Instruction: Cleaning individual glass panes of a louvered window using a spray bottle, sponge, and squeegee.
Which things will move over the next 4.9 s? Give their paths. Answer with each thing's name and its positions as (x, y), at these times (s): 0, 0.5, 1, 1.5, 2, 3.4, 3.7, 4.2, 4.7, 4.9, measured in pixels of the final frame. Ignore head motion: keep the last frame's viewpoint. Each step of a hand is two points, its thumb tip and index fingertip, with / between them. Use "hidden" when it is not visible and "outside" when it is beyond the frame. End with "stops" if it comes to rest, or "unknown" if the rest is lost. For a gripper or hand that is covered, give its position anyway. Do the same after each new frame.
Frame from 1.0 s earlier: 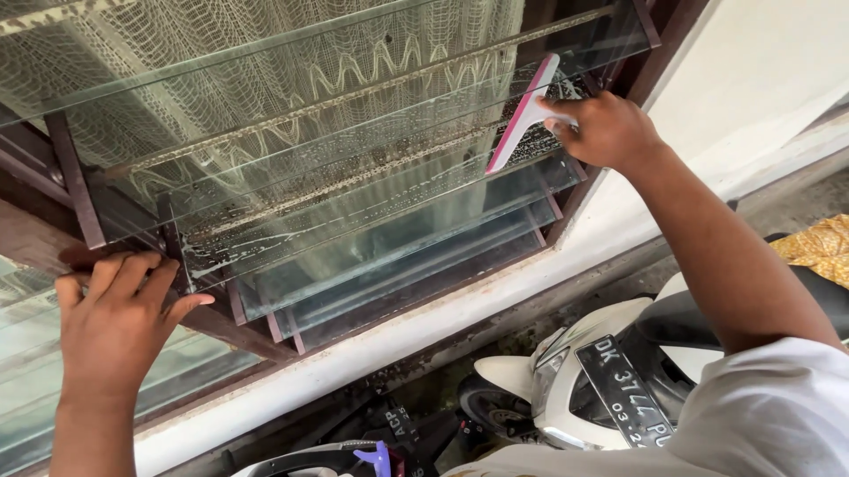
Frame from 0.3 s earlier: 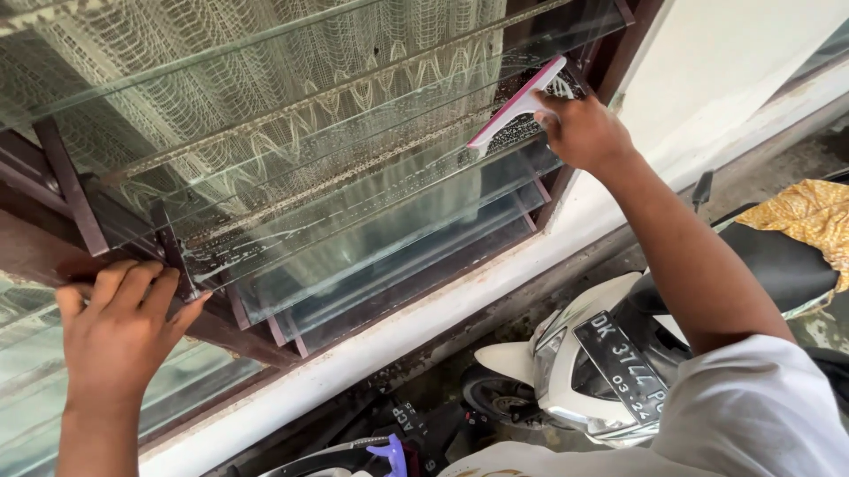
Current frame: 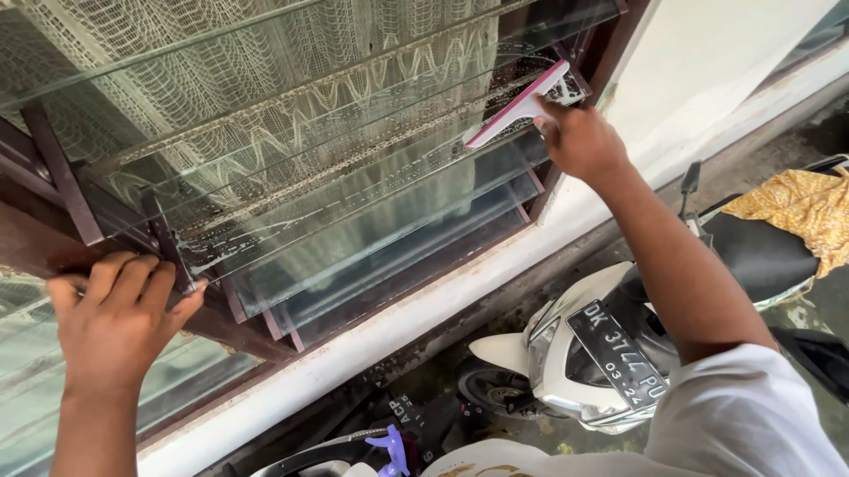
pink and white squeegee: (528, 107) (535, 124) (540, 132) (526, 211) (415, 285) (287, 308) (260, 296) (243, 288) (224, 284) (223, 280)
left hand: (210, 281)/(163, 278) (210, 276)/(163, 284) (214, 280)/(165, 281) (214, 282)/(164, 277) (141, 471)/(116, 468) outside outside outside (228, 368)/(198, 368) (230, 323)/(241, 327)
right hand: (556, 125)/(537, 95) (547, 139)/(545, 113) (555, 150)/(550, 122) (545, 224)/(532, 203) (430, 292)/(428, 304) (319, 305)/(318, 298) (288, 292)/(288, 283) (289, 285)/(259, 269) (270, 282)/(277, 267) (287, 284)/(282, 257)

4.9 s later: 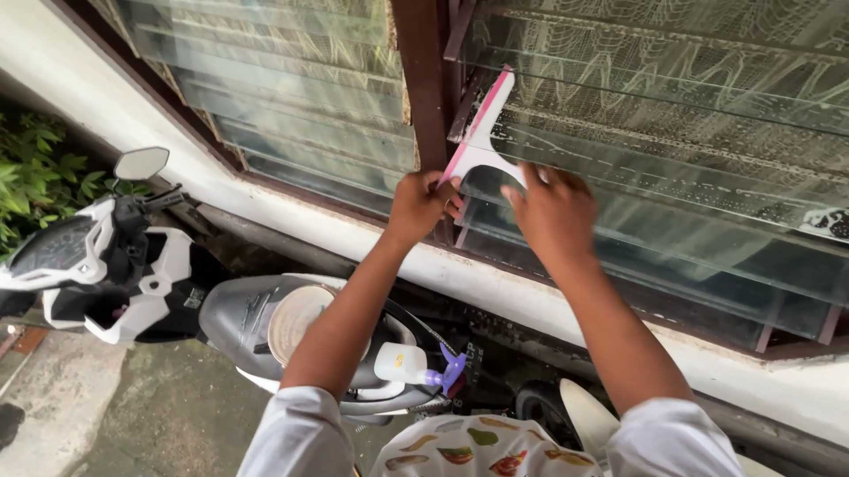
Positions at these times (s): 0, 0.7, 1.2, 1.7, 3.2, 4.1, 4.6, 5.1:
pink and white squeegee: (480, 150) (485, 133) (485, 131) (492, 129) (753, 192) outside outside outside
left hand: (458, 182)/(460, 191) (465, 167)/(470, 176) (442, 154)/(459, 136) (447, 159)/(460, 137) (454, 167)/(463, 142) (453, 171)/(462, 147) (451, 173)/(462, 152) (836, 275)/(838, 259)
right hand: (512, 191)/(529, 169) (544, 146)/(530, 135) (543, 145)/(535, 134) (562, 145)/(535, 135) (828, 265)/(801, 231) outside outside outside

